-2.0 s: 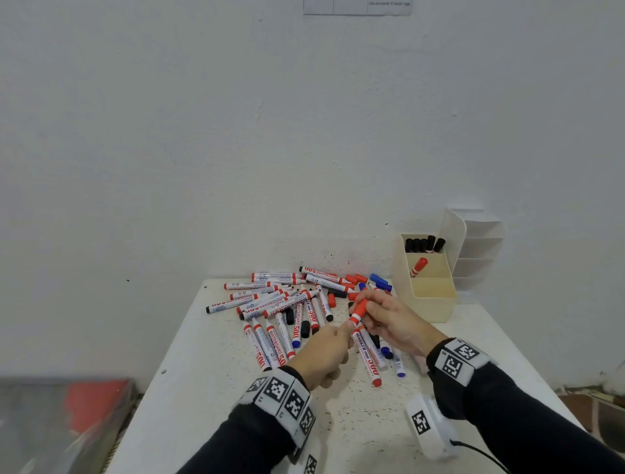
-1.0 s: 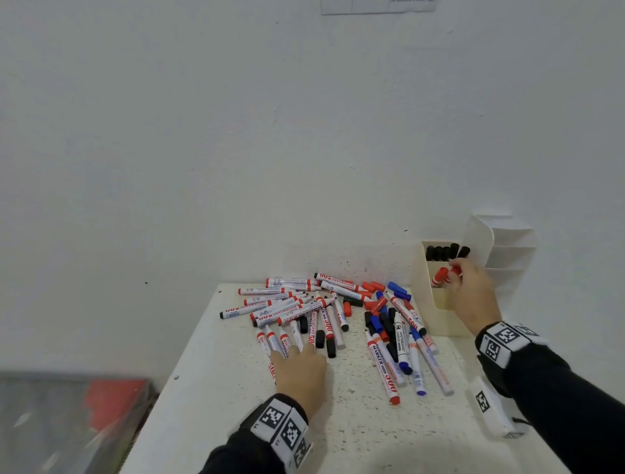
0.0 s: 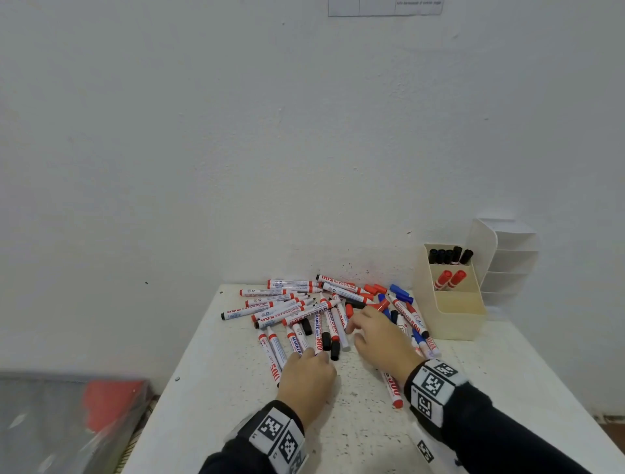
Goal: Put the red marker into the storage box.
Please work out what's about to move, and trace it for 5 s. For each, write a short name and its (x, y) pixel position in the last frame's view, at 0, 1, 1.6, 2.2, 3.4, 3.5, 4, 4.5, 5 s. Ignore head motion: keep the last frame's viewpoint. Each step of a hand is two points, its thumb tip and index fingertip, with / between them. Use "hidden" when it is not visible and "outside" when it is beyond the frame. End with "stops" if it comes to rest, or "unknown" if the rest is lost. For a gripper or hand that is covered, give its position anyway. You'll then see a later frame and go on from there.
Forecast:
red marker: (318, 332) (328, 352) (323, 332) (325, 317) (334, 335) (336, 342) (333, 339) (459, 237) (469, 277)
red marker cap: (349, 311) (349, 311) (349, 311) (354, 316) (344, 313) (345, 323) hidden hidden hidden
left hand: (319, 376)/(320, 367) (305, 284)/(303, 278) (327, 302)/(315, 285) (332, 322)/(323, 298) (343, 338)/(335, 327) (344, 342)/(340, 341) (338, 335)/(343, 361) (268, 357)/(266, 359) (273, 352)/(264, 366)
right hand: (352, 328)/(344, 325) (361, 319)/(354, 313) (362, 304)/(354, 296) (351, 307)/(353, 305) (336, 294)/(345, 320) (337, 298)/(352, 328) (331, 310)/(337, 337) (468, 223)/(465, 219) (467, 271)/(463, 271)

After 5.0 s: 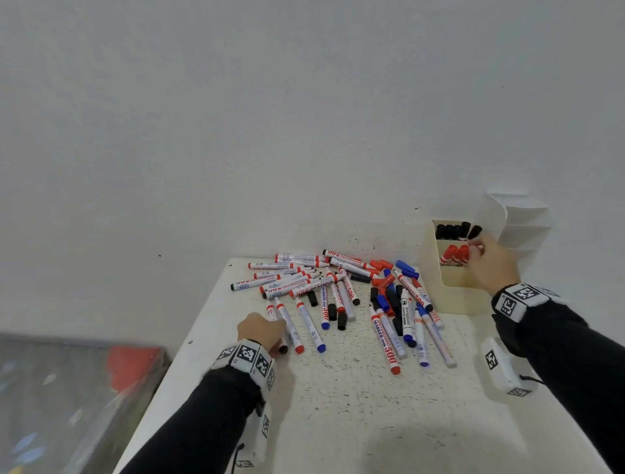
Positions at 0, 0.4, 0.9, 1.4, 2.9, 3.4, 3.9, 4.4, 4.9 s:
black marker with red band: (275, 324) (263, 315) (284, 313) (303, 310) (477, 212) (477, 225) (451, 211) (445, 225) (440, 224)
red marker: (290, 326) (290, 326) (290, 326) (290, 326) (290, 326) (287, 328) (277, 305) (303, 284) (302, 274)
black marker cap: (342, 321) (342, 321) (341, 321) (332, 286) hidden hidden hidden hidden hidden
left hand: (279, 320)/(271, 332) (258, 319)/(251, 332) (278, 315)/(279, 321) (292, 314)/(293, 314) (289, 316)/(279, 321) (289, 317)/(282, 328) (273, 306)/(273, 316) (304, 285)/(303, 292) (305, 276)/(303, 284)
right hand: (474, 246)/(470, 246) (377, 261)/(376, 259) (334, 328)/(337, 312) (322, 286)/(331, 279) (501, 191)/(494, 182) (498, 204)/(494, 195) (461, 194)/(459, 188) (448, 221)/(450, 226) (391, 242)/(389, 247)

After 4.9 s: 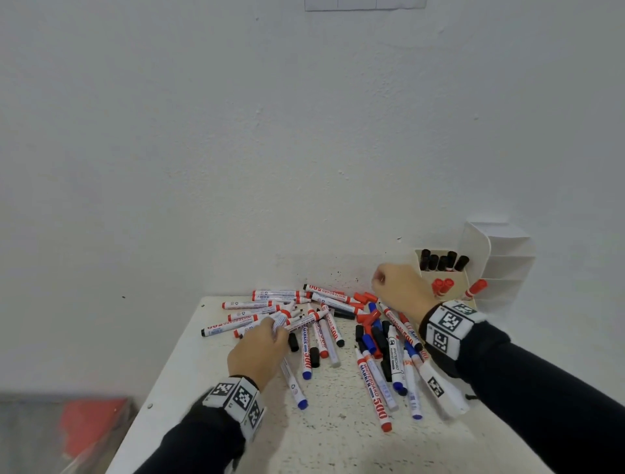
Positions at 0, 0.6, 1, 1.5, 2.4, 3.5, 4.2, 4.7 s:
red marker: (278, 320) (298, 316) (308, 319) (305, 326) (313, 336) (379, 274) (454, 285) (454, 288)
blue marker with red band: (293, 383) (293, 383) (293, 383) (293, 383) (293, 383) (293, 383) (286, 383) (259, 373)
red marker cap: hidden hidden (363, 318) (354, 298) (326, 320) hidden hidden hidden
left hand: (282, 320)/(280, 329) (296, 317)/(296, 322) (308, 322)/(305, 314) (303, 328)/(301, 319) (308, 338)/(307, 325) (300, 350)/(293, 343) (287, 362)/(280, 374) (265, 351)/(249, 358)
right hand: (374, 278)/(372, 282) (373, 318)/(369, 303) (361, 325)/(370, 313) (348, 296)/(345, 290) (329, 310)/(320, 312) (392, 254)/(387, 252) (451, 277)/(451, 279) (365, 300)/(362, 299)

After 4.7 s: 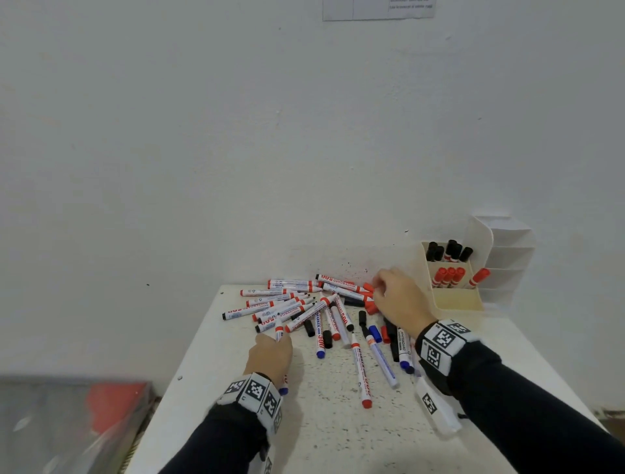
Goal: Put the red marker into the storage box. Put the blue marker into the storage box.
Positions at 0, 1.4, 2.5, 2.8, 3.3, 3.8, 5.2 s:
blue marker with red band: (280, 347) (327, 331) (363, 314) (437, 270) (448, 290) (436, 301) (436, 301)
red marker: (360, 370) (360, 370) (360, 370) (360, 370) (367, 372) (336, 336) (344, 331)
blue marker cap: (375, 333) (353, 304) (365, 298) hidden hidden hidden hidden
red marker cap: hidden hidden hidden (386, 334) (386, 334) (386, 334) (354, 321)
left hand: (283, 330)/(267, 338) (328, 329)/(328, 329) (357, 310)/(375, 339) (357, 344)/(348, 341) (363, 357)/(351, 355) (338, 335)/(333, 344) (337, 333)/(339, 343)
right hand: (375, 285)/(372, 285) (351, 302)/(351, 293) (367, 289)/(356, 287) (453, 244)/(445, 232) (445, 290)/(438, 281) (392, 300)/(387, 298) (354, 308)/(353, 311)

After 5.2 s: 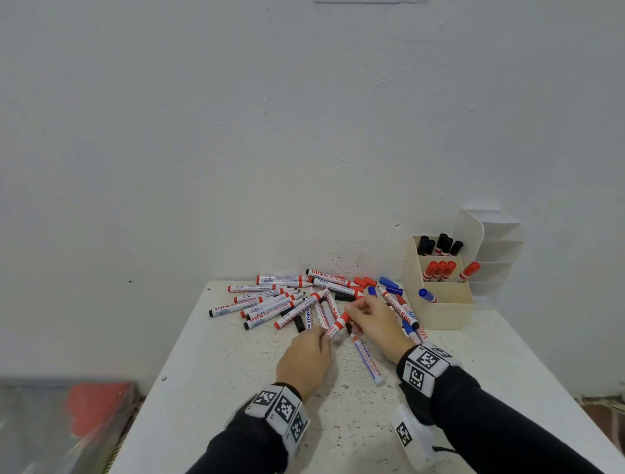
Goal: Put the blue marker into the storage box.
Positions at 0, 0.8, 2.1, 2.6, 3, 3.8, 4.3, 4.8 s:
red marker: (336, 327) (352, 314) hidden (431, 269) stops
slim black marker: (367, 358) (367, 358) (350, 331) (319, 323) (325, 325) (350, 328) (363, 332) (361, 331)
red marker cap: (346, 317) (354, 298) hidden hidden hidden hidden hidden hidden
black marker cap: hidden hidden (383, 318) (367, 319) (349, 306) (359, 317) (373, 322) (370, 322)
left hand: (328, 329)/(331, 339) (358, 313)/(357, 331) (353, 337)/(346, 327) (319, 323)/(319, 334) (321, 325)/(324, 321) (349, 321)/(353, 336) (365, 325)/(372, 344) (367, 324)/(371, 338)
right hand: (346, 303)/(345, 306) (356, 284)/(350, 276) (408, 248)/(401, 247) (365, 316)/(366, 306) (356, 302)/(345, 296) (363, 305)/(354, 301) (371, 300)/(372, 322) (371, 300)/(369, 318)

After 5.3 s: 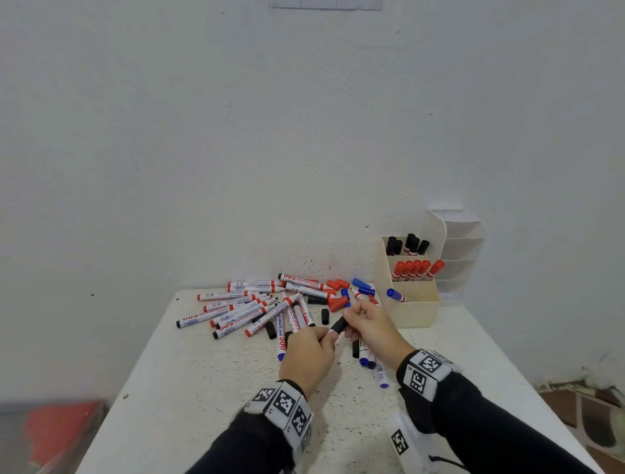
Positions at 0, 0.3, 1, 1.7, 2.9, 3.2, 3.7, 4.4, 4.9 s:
slim black marker: (333, 333) (332, 331) (482, 212) (456, 231) stops
slim blue marker: (394, 354) (394, 354) (394, 354) (394, 354) (302, 293) (306, 296) (308, 298) (310, 300) (316, 308)
blue marker cap: hidden hidden (361, 284) (361, 284) (361, 284) (361, 284) (359, 283) (329, 270) (326, 291)
left hand: (333, 328)/(337, 346) (333, 325)/(338, 339) (352, 326)/(351, 324) (368, 332)/(353, 330) (294, 301)/(298, 303) (302, 301)/(303, 300) (302, 303)/(305, 303) (304, 305)/(306, 304) (323, 307)/(322, 323)
right hand: (343, 309)/(344, 317) (334, 311)/(339, 310) (491, 215)/(495, 204) (461, 233)/(460, 216) (356, 294)/(357, 291) (359, 298)/(361, 291) (358, 295)/(357, 287) (328, 261)/(325, 255) (326, 283)/(318, 280)

